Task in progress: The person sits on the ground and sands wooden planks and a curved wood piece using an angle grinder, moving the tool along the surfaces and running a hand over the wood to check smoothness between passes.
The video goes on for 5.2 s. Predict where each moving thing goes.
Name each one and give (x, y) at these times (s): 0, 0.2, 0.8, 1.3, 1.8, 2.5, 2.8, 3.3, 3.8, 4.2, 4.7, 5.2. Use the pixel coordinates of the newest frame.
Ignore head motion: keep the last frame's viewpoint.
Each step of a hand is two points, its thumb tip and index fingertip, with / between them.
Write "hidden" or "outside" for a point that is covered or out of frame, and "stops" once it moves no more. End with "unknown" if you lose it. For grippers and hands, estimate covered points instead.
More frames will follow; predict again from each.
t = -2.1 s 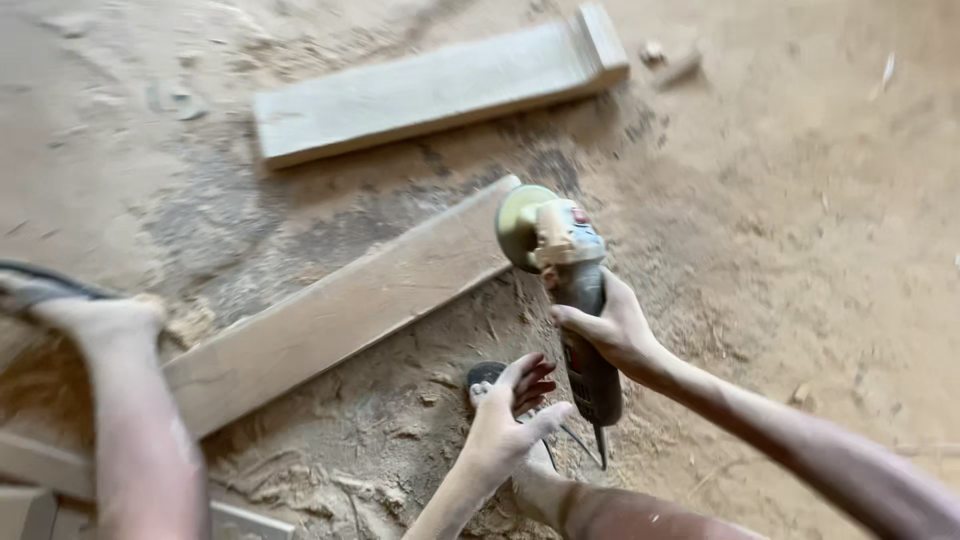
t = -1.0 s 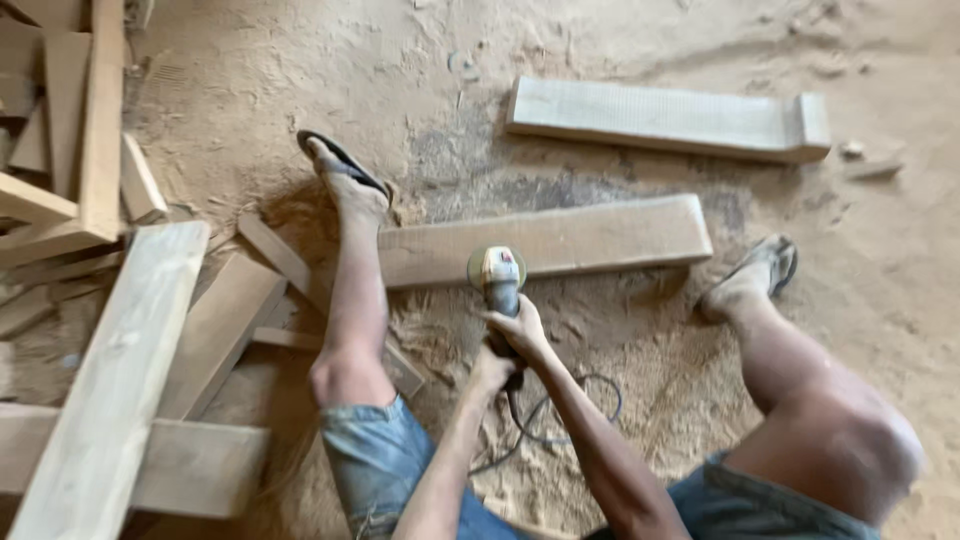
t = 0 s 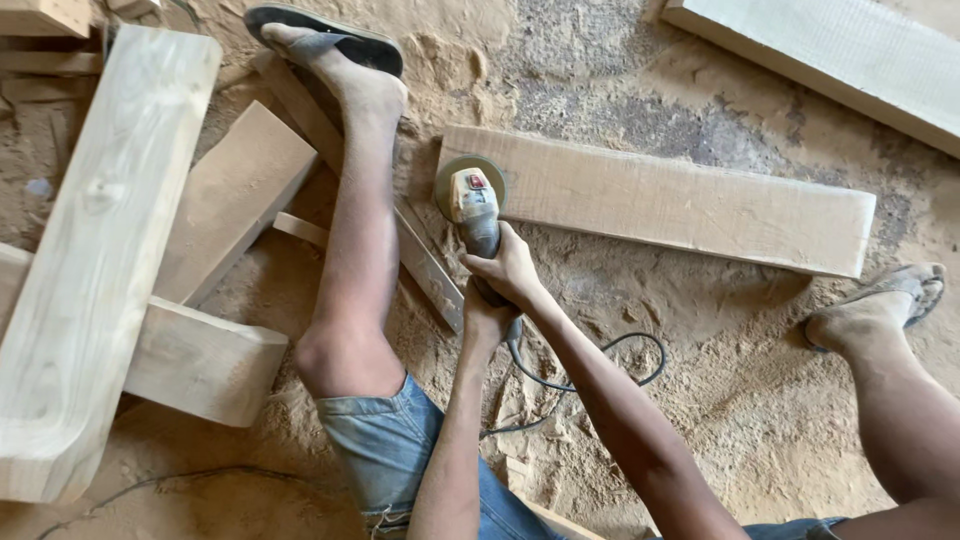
angle grinder with sanding disc: (480, 233) (477, 233) (507, 237) (614, 258) (693, 267) (836, 273) (857, 265) (809, 224) (687, 201) (583, 186) (474, 172) (510, 192)
left hand: (526, 298)/(501, 267) (518, 289)/(501, 263) (549, 303)/(528, 273) (633, 335)/(614, 304) (710, 348)/(690, 319) (801, 349)/(773, 308) (814, 340)/(782, 300) (793, 303)/(749, 267) (397, 13)/(386, 7) (262, 17)/(264, 12) (205, 17)/(223, 5) (221, 26)/(248, 16)
right hand: (464, 259)/(483, 233) (462, 260)/(482, 232) (491, 261)/(507, 238) (595, 278)/(609, 264) (672, 284)/(684, 275) (804, 272)/(804, 274) (828, 265)/(832, 266) (788, 223)/(788, 230) (657, 204)/(669, 213) (564, 197)/(579, 204) (457, 183)/(491, 177) (492, 204)/(525, 195)

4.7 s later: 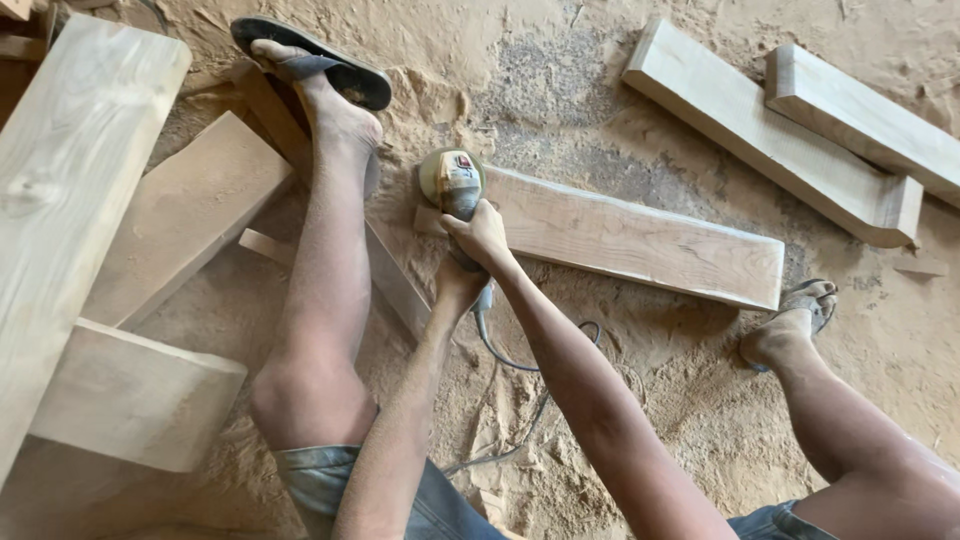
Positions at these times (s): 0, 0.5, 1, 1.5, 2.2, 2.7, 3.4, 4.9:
angle grinder with sanding disc: (462, 204) (495, 225) (553, 238) (597, 256) (683, 277) (736, 284) (729, 309) (641, 318)
left hand: (223, 29)/(226, 18) (242, 39)/(252, 33) (400, 104)/(372, 80) (624, 318)/(609, 297) (699, 345)/(670, 318) (749, 353)/(707, 330) (719, 374)/(697, 361) (654, 389)/(628, 370)
right hand: (439, 214)/(469, 211) (471, 236)/(500, 230) (523, 250)/(549, 246) (578, 270)/(599, 267) (668, 286)/(682, 281) (719, 292)/(727, 289) (710, 312)/(713, 315) (627, 332)/(639, 324)

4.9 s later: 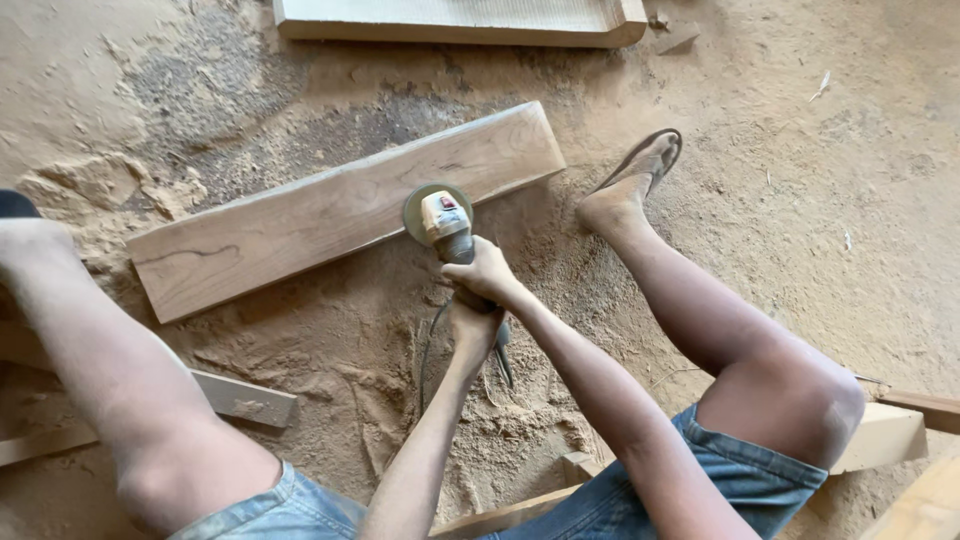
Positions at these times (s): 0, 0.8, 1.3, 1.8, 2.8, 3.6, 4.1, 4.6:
angle grinder with sanding disc: (454, 246) (556, 202) (529, 201) (407, 234) (482, 189) (539, 179) (531, 207) (364, 245)
left hand: (504, 299)/(480, 295) (592, 260)/(554, 249) (556, 265)/(533, 257) (444, 285)/(429, 265) (528, 241)/(501, 230) (563, 244)/(537, 227) (546, 277)/(521, 258) (255, 217)/(191, 211)
right hand: (444, 269)/(457, 251) (541, 218)/(548, 208) (511, 212)/(529, 208) (394, 252)/(424, 236) (469, 209)/(483, 197) (523, 186)/(524, 193) (512, 215)/(514, 218) (343, 265)/(361, 259)

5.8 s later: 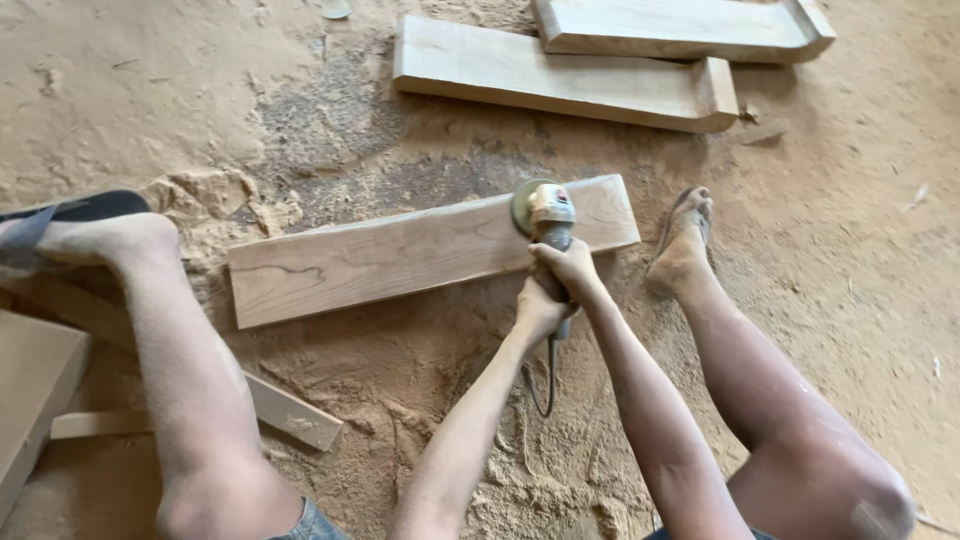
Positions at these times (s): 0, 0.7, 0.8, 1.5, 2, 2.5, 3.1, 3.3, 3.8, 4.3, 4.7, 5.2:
angle grinder with sanding disc: (552, 235) (559, 233) (584, 228) (531, 285) (362, 311) (299, 331) (474, 308) (476, 300) (315, 297) (299, 300) (300, 296) (384, 260)
left hand: (566, 284)/(538, 261) (580, 303)/(558, 279) (604, 298)/(581, 274) (548, 358)/(529, 327) (421, 353)/(396, 348) (376, 349)/(362, 349) (506, 374)/(500, 366) (507, 369)/(491, 352) (382, 328)/(367, 329) (372, 326)/(353, 324) (379, 320)/(356, 317) (442, 303)/(419, 300)
right hand: (534, 246)/(540, 247) (541, 245)/(546, 244) (567, 241)/(571, 241) (512, 294)/(515, 297) (342, 332)/(354, 325) (280, 358)/(300, 340) (458, 325)/(466, 322) (458, 314)/(467, 313) (295, 322)/(308, 314) (287, 325)/(300, 316) (287, 321)/(294, 312) (362, 282)/(372, 274)

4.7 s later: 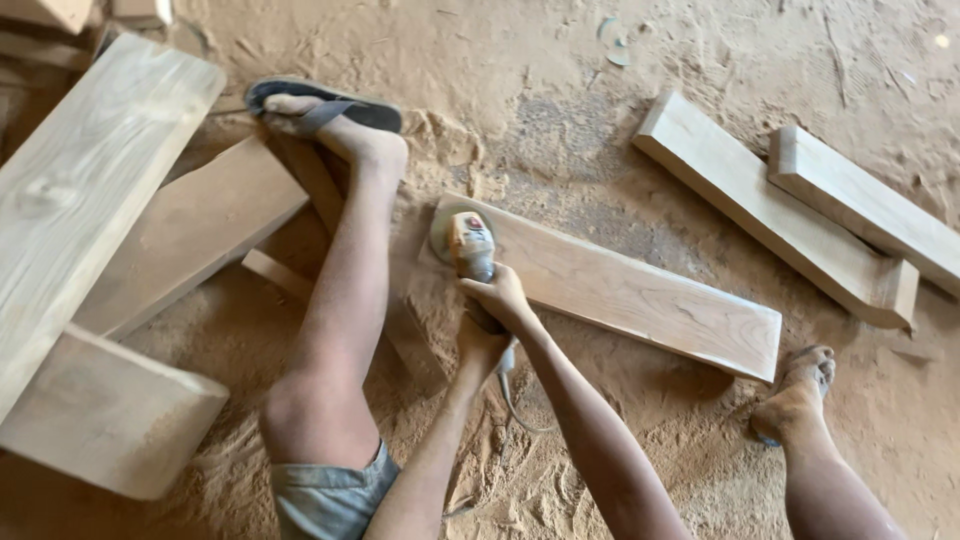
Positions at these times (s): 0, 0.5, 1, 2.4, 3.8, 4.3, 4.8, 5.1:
angle grinder with sanding disc: (475, 266) (554, 275) (650, 331) (594, 354) (600, 363) (676, 379) (548, 293) (650, 313)
left hand: (523, 322)/(499, 308) (577, 338)/(555, 323) (639, 401)/(624, 368) (435, 120)/(393, 99) (613, 370)/(590, 336) (677, 452)/(651, 412) (560, 358)/(552, 331) (655, 380)/(639, 362)
right hand: (462, 281)/(465, 276) (536, 284)/(540, 282) (629, 328)/(628, 332) (571, 364)/(578, 357) (572, 371)/(584, 361) (658, 384)/(657, 379) (539, 295)/(552, 298) (640, 312)/(637, 315)

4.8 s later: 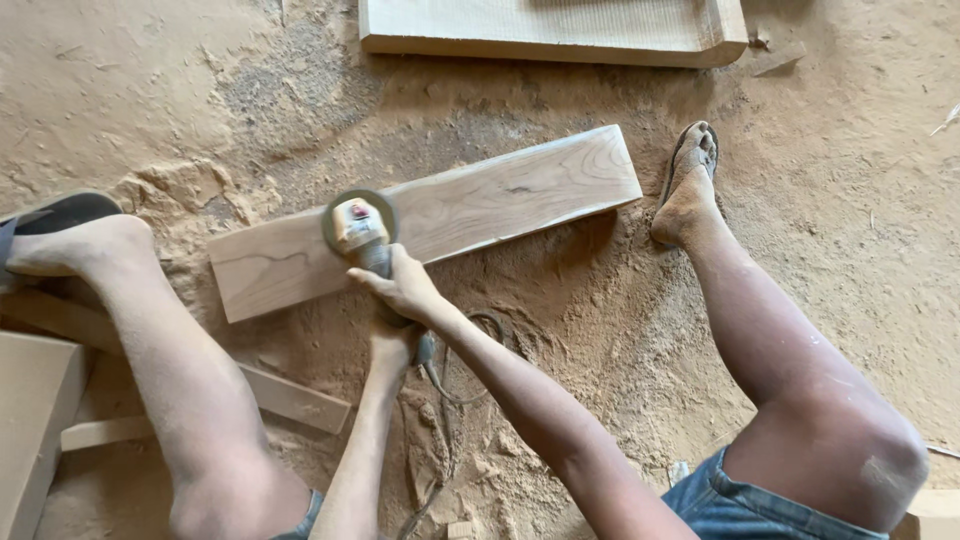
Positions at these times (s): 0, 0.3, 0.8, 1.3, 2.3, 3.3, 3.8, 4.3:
angle grinder with sanding disc: (374, 258) (482, 207) (612, 171) (497, 200) (374, 245) (390, 294) (550, 242) (464, 250)
left hand: (428, 306)/(410, 285) (523, 266)/(506, 256) (635, 246)/(592, 222) (538, 266)/(502, 240) (429, 293)/(411, 274) (461, 337)/(438, 318) (584, 311)/(555, 294) (497, 319)/(476, 292)
right hand: (355, 271)/(384, 258) (466, 216)/(476, 216) (600, 166)/(596, 171) (484, 201)/(487, 205) (348, 254)/(366, 253) (373, 308)/(392, 299) (536, 243)/(540, 251) (445, 257)/(453, 258)

